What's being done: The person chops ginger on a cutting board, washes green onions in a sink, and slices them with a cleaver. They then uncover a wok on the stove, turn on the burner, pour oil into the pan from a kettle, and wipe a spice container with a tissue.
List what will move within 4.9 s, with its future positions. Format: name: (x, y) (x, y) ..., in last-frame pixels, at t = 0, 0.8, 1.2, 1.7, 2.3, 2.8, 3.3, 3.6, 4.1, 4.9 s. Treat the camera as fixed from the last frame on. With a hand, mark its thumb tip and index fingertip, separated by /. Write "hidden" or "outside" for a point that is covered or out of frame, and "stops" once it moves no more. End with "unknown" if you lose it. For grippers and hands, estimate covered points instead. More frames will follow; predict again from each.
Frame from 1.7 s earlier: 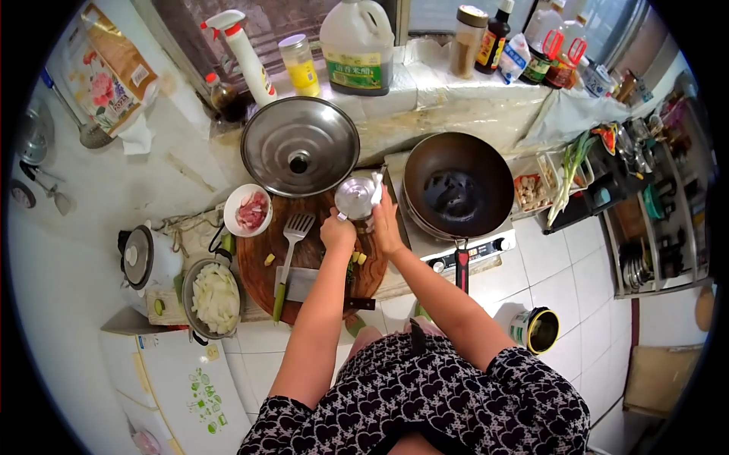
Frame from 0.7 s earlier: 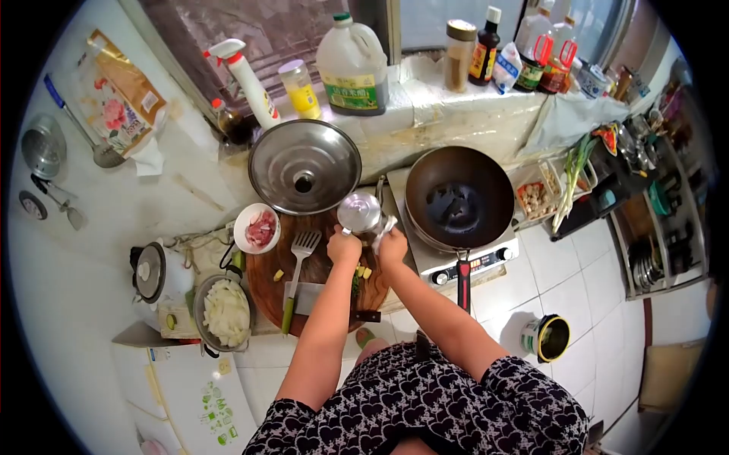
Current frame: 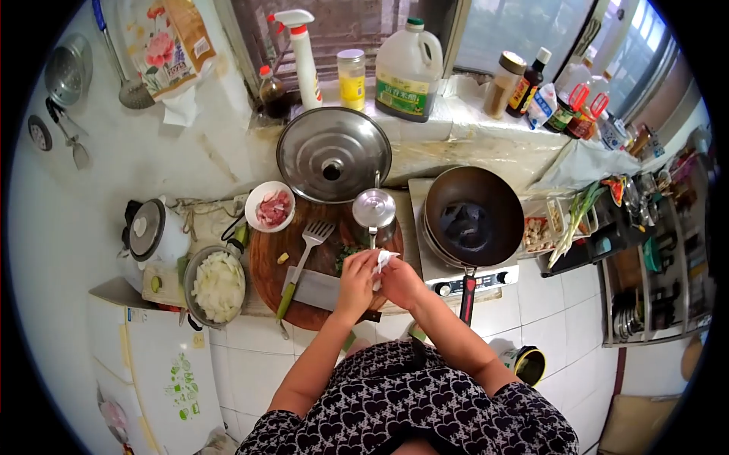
stainless steel oil kettle: (374, 210) (373, 210) (375, 209) (375, 209) (383, 207) (385, 215) (390, 207) stops
crumpled white tissue: (385, 260) (352, 212) (355, 226) (366, 250) (392, 196) (375, 185) (395, 173) (395, 197) (395, 195) (404, 208)
left hand: (374, 273)/(378, 252) (355, 226)/(357, 217) (358, 233)/(364, 235) (361, 258)/(362, 252) (379, 195)/(366, 184) (379, 194)/(372, 183) (384, 196)/(380, 182) stops
right hand: (386, 255)/(372, 257) (370, 234)/(366, 246) (372, 232)/(366, 241) (377, 249)/(370, 251) (398, 204)/(400, 197) (380, 188)/(379, 184) (400, 176)/(396, 175) (396, 204)/(397, 204) (396, 201)/(397, 201) (402, 215)/(401, 217)

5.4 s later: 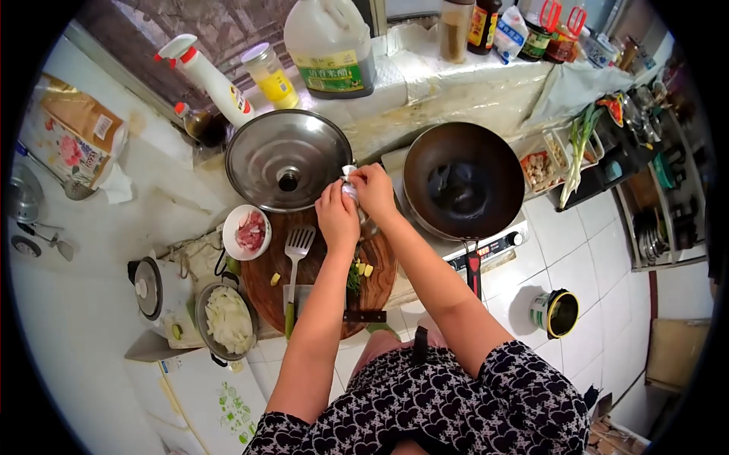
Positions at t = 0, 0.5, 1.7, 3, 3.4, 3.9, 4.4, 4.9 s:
stainless steel oil kettle: (358, 207) (360, 209) (356, 205) (353, 210) (370, 206) (448, 106) (422, 33) (410, 37)
crumpled white tissue: (349, 174) (344, 175) (378, 231) hidden hidden hidden hidden hidden
left hand: (346, 194)/(340, 182) (344, 194)/(339, 182) (343, 194)/(328, 181) (317, 277)/(318, 264) (318, 282)/(320, 270) (333, 280)/(335, 269) (343, 296)/(344, 287) (367, 289)/(365, 282)
right hand: (354, 179)/(356, 180) (350, 176)/(352, 176) (382, 241)/(384, 238) (345, 242)/(344, 246) (387, 233)/(388, 244) (496, 104)/(505, 125) (458, 21)/(471, 37) (470, 22)/(475, 20)

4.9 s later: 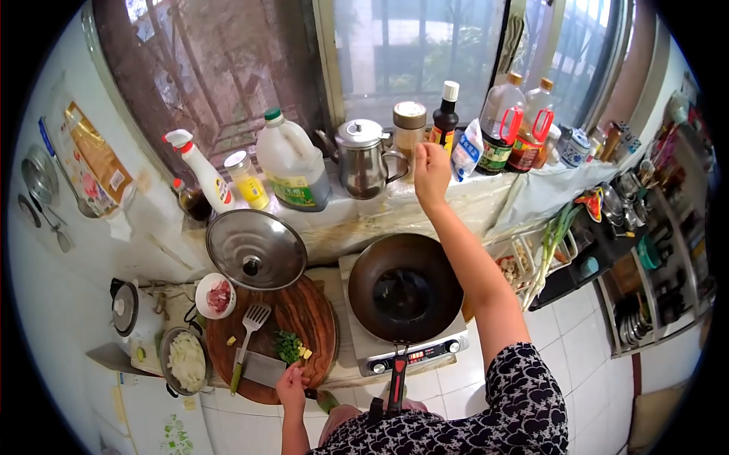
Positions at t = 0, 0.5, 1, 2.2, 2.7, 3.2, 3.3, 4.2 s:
crumpled white tissue: hidden hidden hidden (245, 341) (277, 356) (287, 374) (283, 383) (278, 366)
spice jar with brown powder and silver lid: (408, 138) (407, 136) (443, 187) (287, 332) (297, 348) (301, 346) (302, 345) (438, 169)
left hand: (296, 369)/(298, 362) (310, 364)/(310, 355) (302, 355)/(304, 343) (249, 349)/(242, 329) (274, 357)/(273, 340) (284, 374)/(288, 359) (278, 374)/(285, 366) (278, 370)/(279, 356)
right hand: (412, 149)/(419, 145) (394, 149)/(416, 127) (420, 208)/(447, 176) (275, 358)/(282, 324) (279, 364)/(287, 336) (289, 369)/(291, 342) (293, 372)/(297, 339) (418, 171)/(446, 150)

